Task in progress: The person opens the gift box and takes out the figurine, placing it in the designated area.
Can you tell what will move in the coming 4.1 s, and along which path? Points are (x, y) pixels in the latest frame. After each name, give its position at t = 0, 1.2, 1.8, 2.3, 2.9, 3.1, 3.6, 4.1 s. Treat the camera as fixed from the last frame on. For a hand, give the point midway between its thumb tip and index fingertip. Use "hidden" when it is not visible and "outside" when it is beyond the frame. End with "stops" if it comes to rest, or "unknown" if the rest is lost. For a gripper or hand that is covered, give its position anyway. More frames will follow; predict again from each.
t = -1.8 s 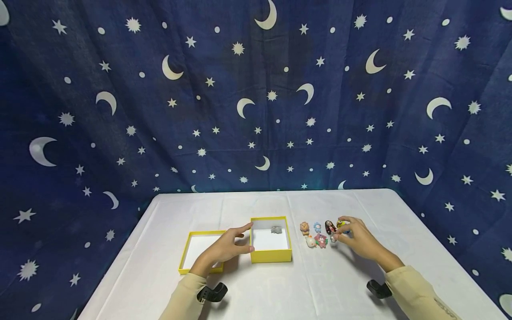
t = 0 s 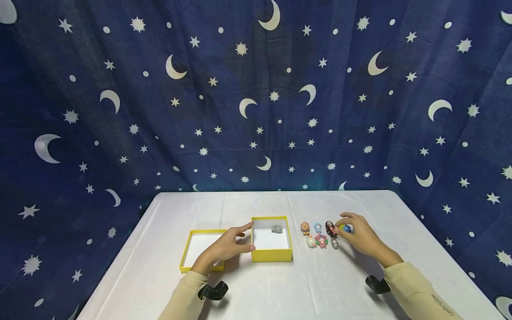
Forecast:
right hand: (337, 230) (308, 222) (295, 223) (285, 229) (280, 233) stops

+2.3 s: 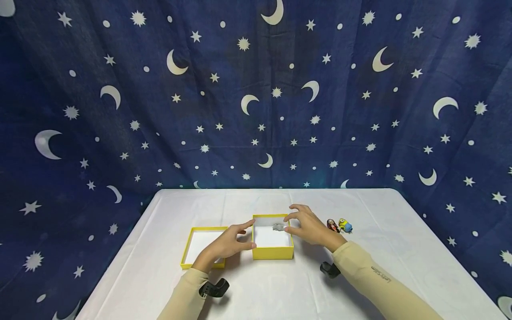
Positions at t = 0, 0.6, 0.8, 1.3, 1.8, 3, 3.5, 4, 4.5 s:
small gray animal figurine: (278, 228) (278, 228) (278, 228) (277, 227) (276, 228) (273, 229) (273, 224) (281, 216) (291, 214)
right hand: (286, 227) (282, 231) (282, 232) (283, 232) (283, 231) (279, 229) (280, 223) (286, 215) (296, 213)

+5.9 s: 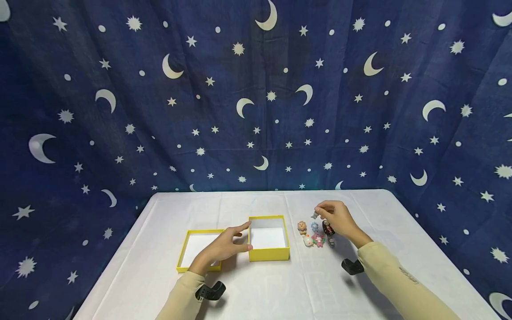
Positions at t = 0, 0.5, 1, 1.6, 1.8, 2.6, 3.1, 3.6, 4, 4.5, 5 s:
small gray animal figurine: (314, 215) (318, 214) (322, 216) (327, 216) (329, 217) (337, 220) (341, 224) (345, 229) (347, 236) (348, 243) (350, 243)
right hand: (317, 211) (321, 210) (325, 211) (330, 212) (331, 212) (339, 217) (343, 219) (347, 226) (350, 233) (350, 240) (351, 241)

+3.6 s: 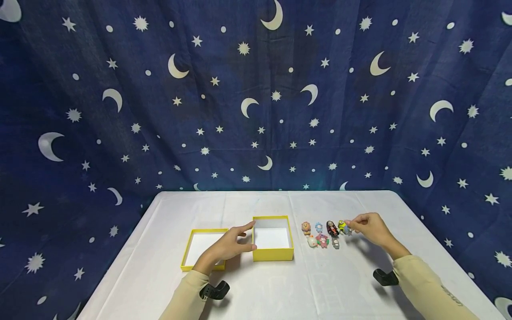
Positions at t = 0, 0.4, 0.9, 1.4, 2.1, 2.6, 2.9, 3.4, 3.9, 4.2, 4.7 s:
small gray animal figurine: (350, 230) (351, 237) (352, 244) stops
right hand: (351, 227) (354, 234) (354, 240) (355, 242) (353, 239) (358, 234) (358, 225) (350, 215) (338, 212) (333, 212) (328, 209)

